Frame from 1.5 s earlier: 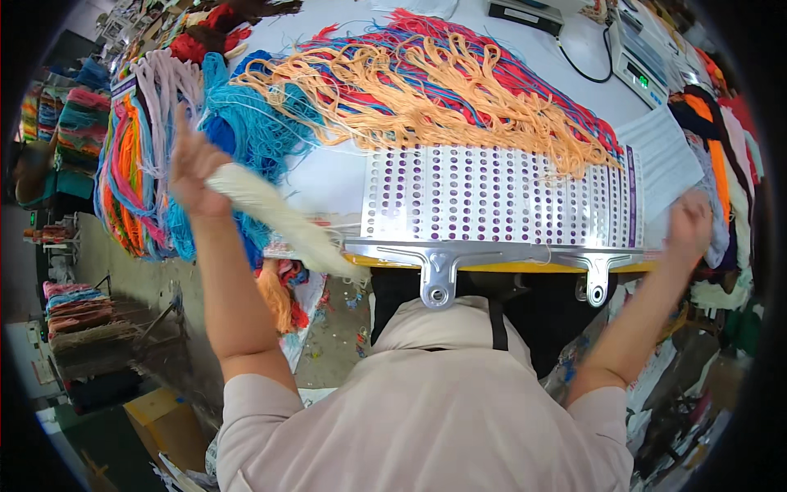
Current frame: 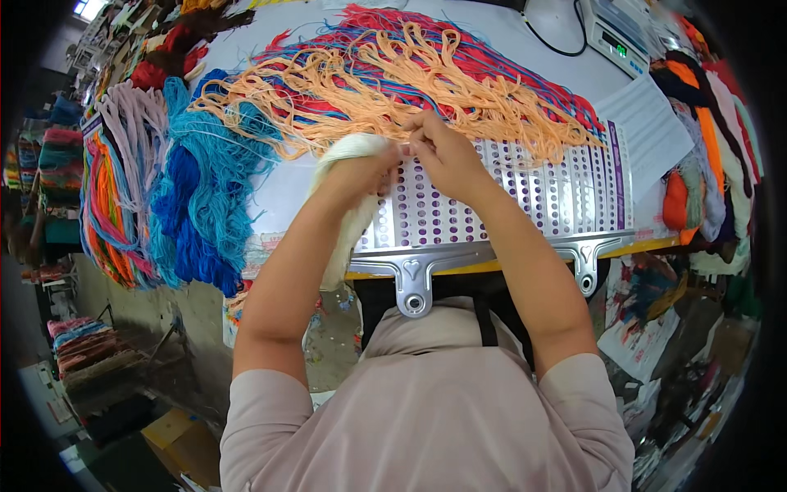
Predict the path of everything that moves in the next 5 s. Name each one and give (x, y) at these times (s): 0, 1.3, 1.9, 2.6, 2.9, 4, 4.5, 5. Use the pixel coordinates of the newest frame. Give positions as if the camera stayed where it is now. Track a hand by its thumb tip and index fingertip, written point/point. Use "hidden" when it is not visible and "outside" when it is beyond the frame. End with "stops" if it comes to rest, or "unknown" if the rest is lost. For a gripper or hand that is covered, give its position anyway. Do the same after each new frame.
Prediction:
cream-white thread skein: (344, 153) (259, 239) (293, 260) (279, 250) (260, 222) (319, 186) (331, 173) (242, 181)
left hand: (393, 148)/(398, 152) (351, 156)/(367, 141) (401, 182)/(436, 159) (367, 158)/(404, 142) (150, 192)/(146, 150) (416, 152)/(413, 159) (423, 154)/(431, 151) (212, 75)/(217, 70)
right hand: (420, 144)/(416, 130) (534, 80)/(545, 64) (414, 197)/(407, 193) (452, 155)/(441, 156) (730, 196)/(730, 206) (431, 147)/(428, 138) (437, 143)/(434, 128) (446, 148)/(443, 139)

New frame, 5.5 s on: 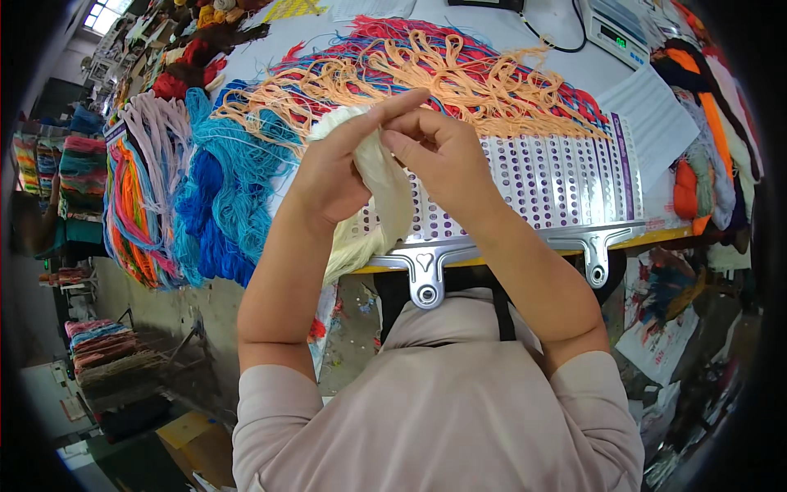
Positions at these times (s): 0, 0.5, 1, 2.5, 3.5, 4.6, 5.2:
cream-white thread skein: (386, 191) (380, 187) (273, 180) (343, 186) (401, 180) (351, 169) (354, 174)
left hand: (370, 106)/(415, 97) (363, 111)/(403, 106) (335, 128)/(341, 112) (329, 100)/(337, 104) (398, 103)/(443, 102) (435, 149)/(437, 146) (446, 147)/(447, 148)
right hand: (389, 138)/(386, 138) (440, 129)/(434, 124) (628, 128)/(617, 119) (463, 142)/(456, 134) (427, 135)/(423, 139) (476, 142)/(471, 133) (465, 143)/(465, 131)

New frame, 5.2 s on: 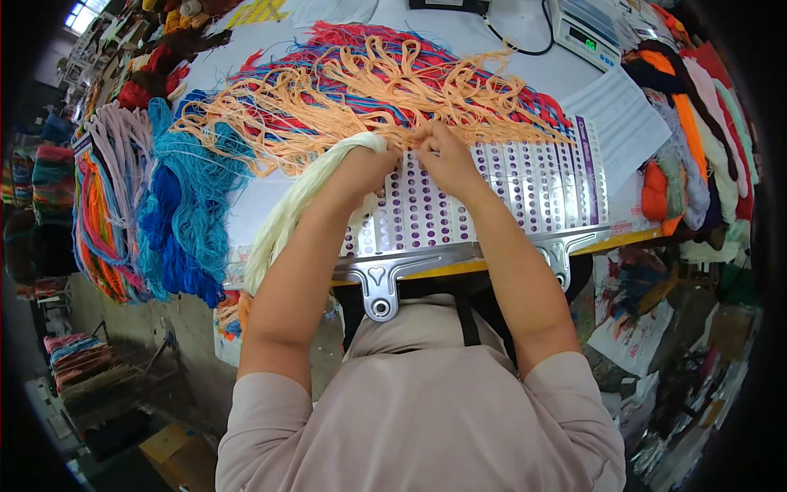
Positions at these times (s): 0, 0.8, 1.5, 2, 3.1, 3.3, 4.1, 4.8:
cream-white thread skein: (305, 188) (345, 190) (242, 194) (344, 196) (253, 217) (297, 186) (320, 157) (256, 189)
left hand: (398, 159)/(399, 159) (363, 139)/(367, 145) (216, 87)/(225, 86) (322, 106)/(371, 96) (222, 121)/(231, 116) (380, 150)/(388, 146) (382, 139)/(385, 144) (235, 84)/(240, 81)
right hand: (417, 153)/(418, 141) (422, 149)/(418, 137) (428, 149)/(424, 142) (359, 148)/(358, 139) (695, 172)/(693, 173) (470, 137)/(463, 134) (437, 155)/(436, 146) (432, 154)/(433, 149)

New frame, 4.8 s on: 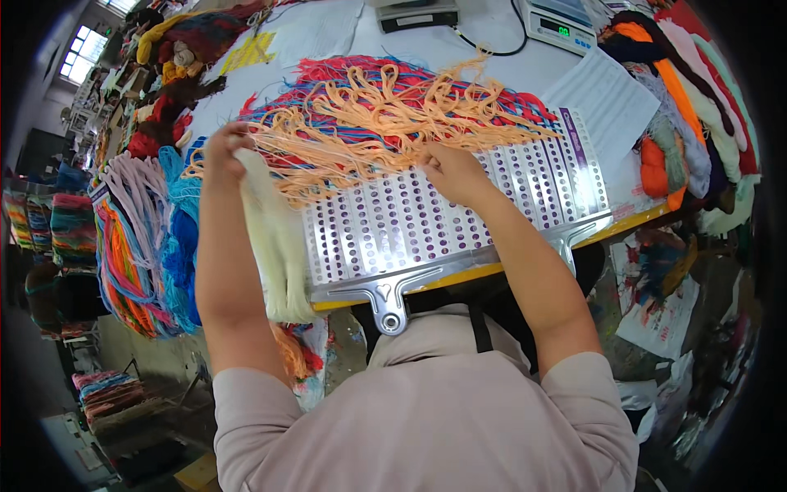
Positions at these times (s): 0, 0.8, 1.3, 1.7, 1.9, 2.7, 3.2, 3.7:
cream-white thread skein: (271, 221) (355, 220) (276, 207) (329, 211) (337, 207) (364, 211) (378, 214) (258, 227)
left hand: (240, 127)/(243, 123) (340, 162)/(386, 145) (345, 153)/(355, 145) (422, 180)/(427, 175) (428, 172)/(428, 178) (385, 156)/(389, 158) (395, 158)/(397, 161) (236, 121)/(229, 111)
right hand: (427, 170)/(428, 165) (399, 172)/(396, 172) (641, 151)/(636, 137) (443, 165)/(442, 157) (441, 166)/(440, 157) (445, 168)/(440, 158) (449, 161)/(445, 151) (469, 143)/(464, 128)

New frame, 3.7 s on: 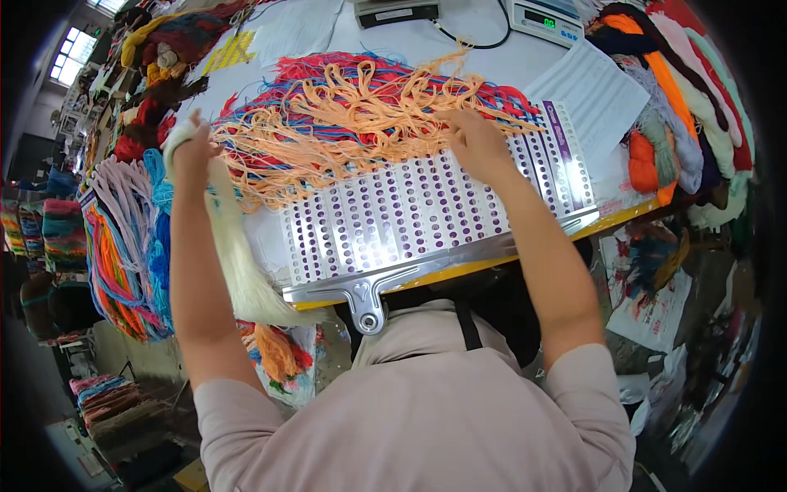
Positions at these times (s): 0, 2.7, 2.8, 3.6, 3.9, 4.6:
cream-white thread skein: (234, 234) (319, 211) (317, 210) (332, 212) (239, 237) (364, 226)
left hand: (205, 128)/(199, 118) (413, 165)/(414, 171) (412, 166)/(414, 171) (321, 140)/(326, 145) (209, 123)/(203, 111) (362, 166)/(404, 149)
right hand: (442, 138)/(436, 122) (423, 156)/(424, 146) (424, 157)/(424, 148) (436, 158)/(431, 152) (431, 159)/(428, 152) (385, 185)/(381, 187)

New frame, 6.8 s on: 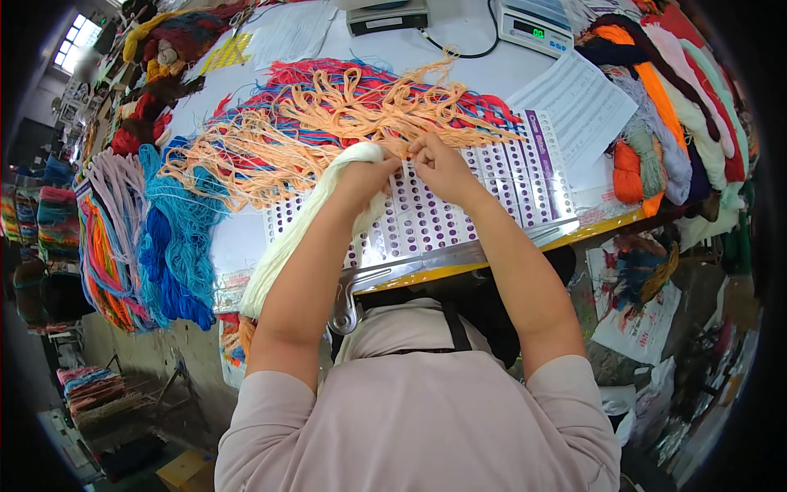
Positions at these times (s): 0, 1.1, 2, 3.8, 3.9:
cream-white thread skein: (312, 207) (253, 204) (282, 219) (325, 154) (321, 155)
left hand: (392, 163)/(394, 171) (248, 104)/(252, 96) (222, 145)/(229, 140) (373, 137)/(372, 140) (367, 140)/(363, 142)
right hand: (418, 163)/(416, 153) (409, 160)/(411, 156) (687, 186)/(687, 198) (434, 156)/(432, 145) (434, 158)/(434, 151)

